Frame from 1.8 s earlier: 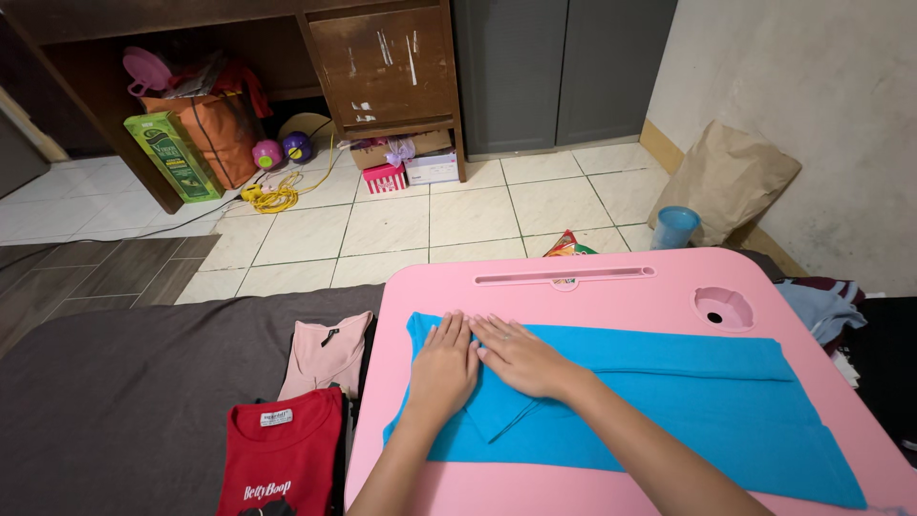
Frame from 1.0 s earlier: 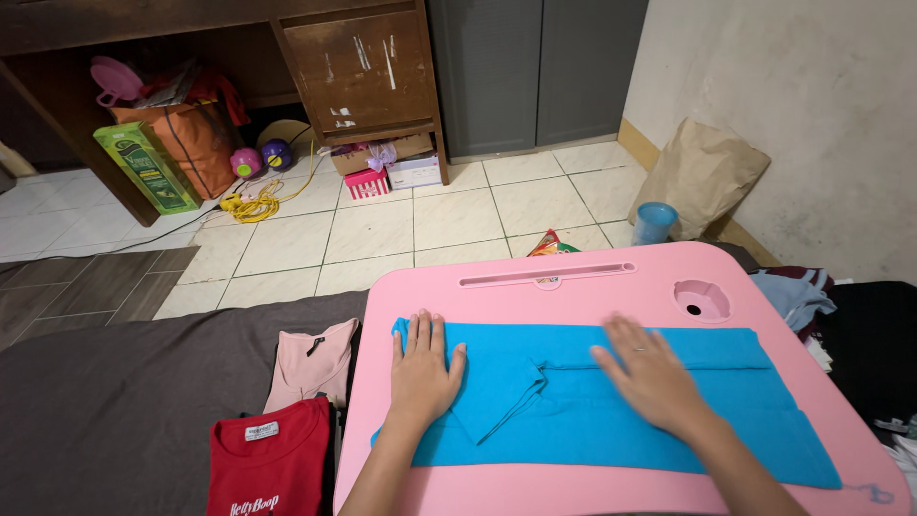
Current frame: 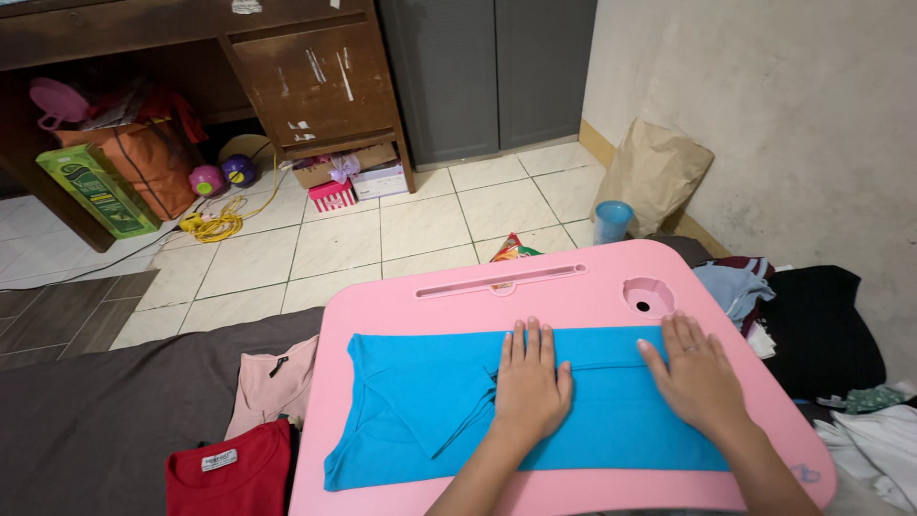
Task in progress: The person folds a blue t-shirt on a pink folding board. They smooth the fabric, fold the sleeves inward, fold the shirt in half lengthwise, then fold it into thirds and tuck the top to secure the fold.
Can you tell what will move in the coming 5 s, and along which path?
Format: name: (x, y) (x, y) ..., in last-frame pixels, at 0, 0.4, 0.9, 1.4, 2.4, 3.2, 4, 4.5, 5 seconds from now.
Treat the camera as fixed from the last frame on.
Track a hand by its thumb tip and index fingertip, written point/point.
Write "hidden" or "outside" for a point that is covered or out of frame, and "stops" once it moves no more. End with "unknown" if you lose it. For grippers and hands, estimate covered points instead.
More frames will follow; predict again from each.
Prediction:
left hand: (565, 364)/(543, 326) (563, 366)/(541, 326) (561, 366)/(541, 327) (560, 366)/(541, 325) (626, 373)/(597, 331) (429, 352)/(419, 326) (456, 338)/(446, 327) (456, 335)/(452, 332) (458, 331)/(448, 333)
right hand: (641, 347)/(667, 315) (615, 343)/(620, 310) (587, 355)/(600, 316) (637, 363)/(664, 320) (651, 355)/(659, 322) (652, 354)/(660, 321) (487, 333)/(483, 317) (461, 334)/(466, 332) (475, 338)/(481, 333)

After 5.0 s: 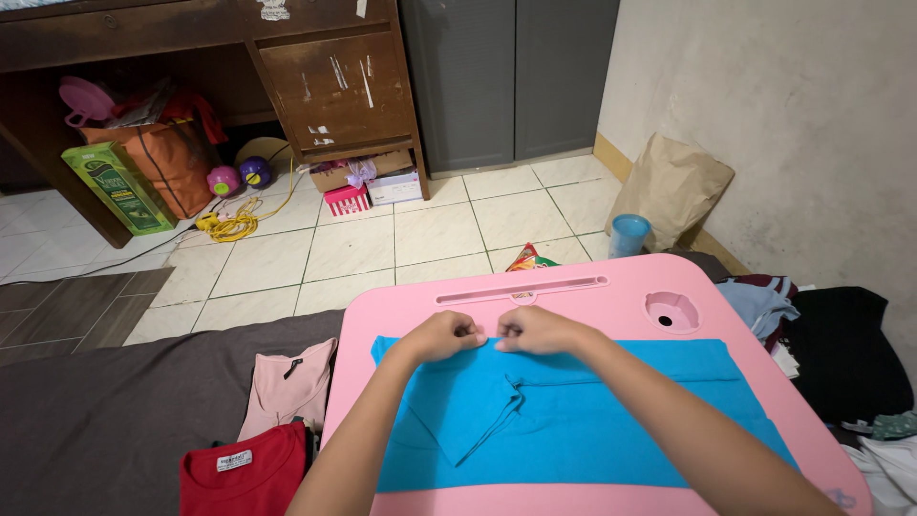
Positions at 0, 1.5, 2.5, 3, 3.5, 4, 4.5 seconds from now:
left hand: (483, 342)/(471, 343) (524, 356)/(514, 344) (519, 344)/(509, 346) (517, 346)/(508, 345) (476, 352)/(469, 342) (385, 349)/(377, 347) (507, 367)/(499, 343)
right hand: (501, 350)/(506, 345) (528, 360)/(519, 343) (691, 358)/(701, 353) (601, 334)/(590, 317) (512, 355)/(518, 351) stops

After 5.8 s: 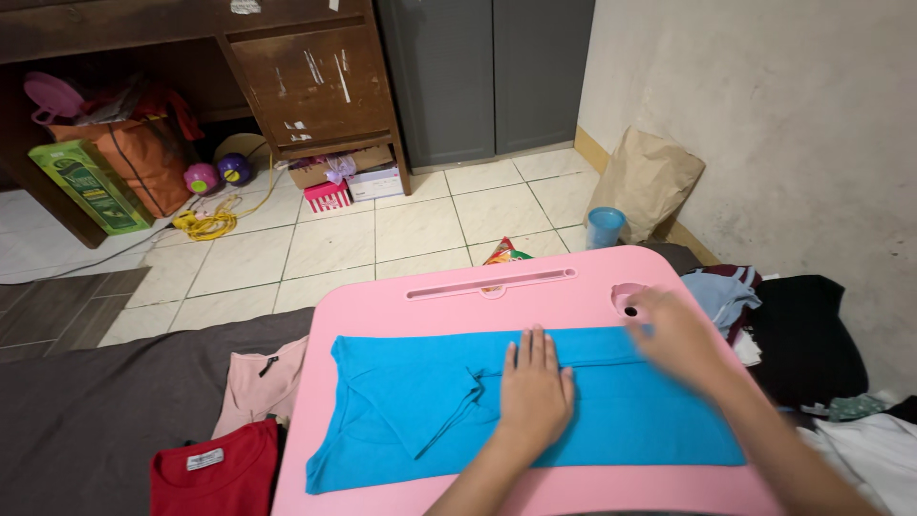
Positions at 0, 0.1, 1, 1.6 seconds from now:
left hand: (568, 372)/(545, 336) (572, 377)/(553, 336) (526, 377)/(530, 359) (485, 378)/(487, 373)
right hand: (631, 324)/(634, 306) (593, 346)/(592, 323) (570, 368)/(562, 340) (508, 377)/(503, 366)

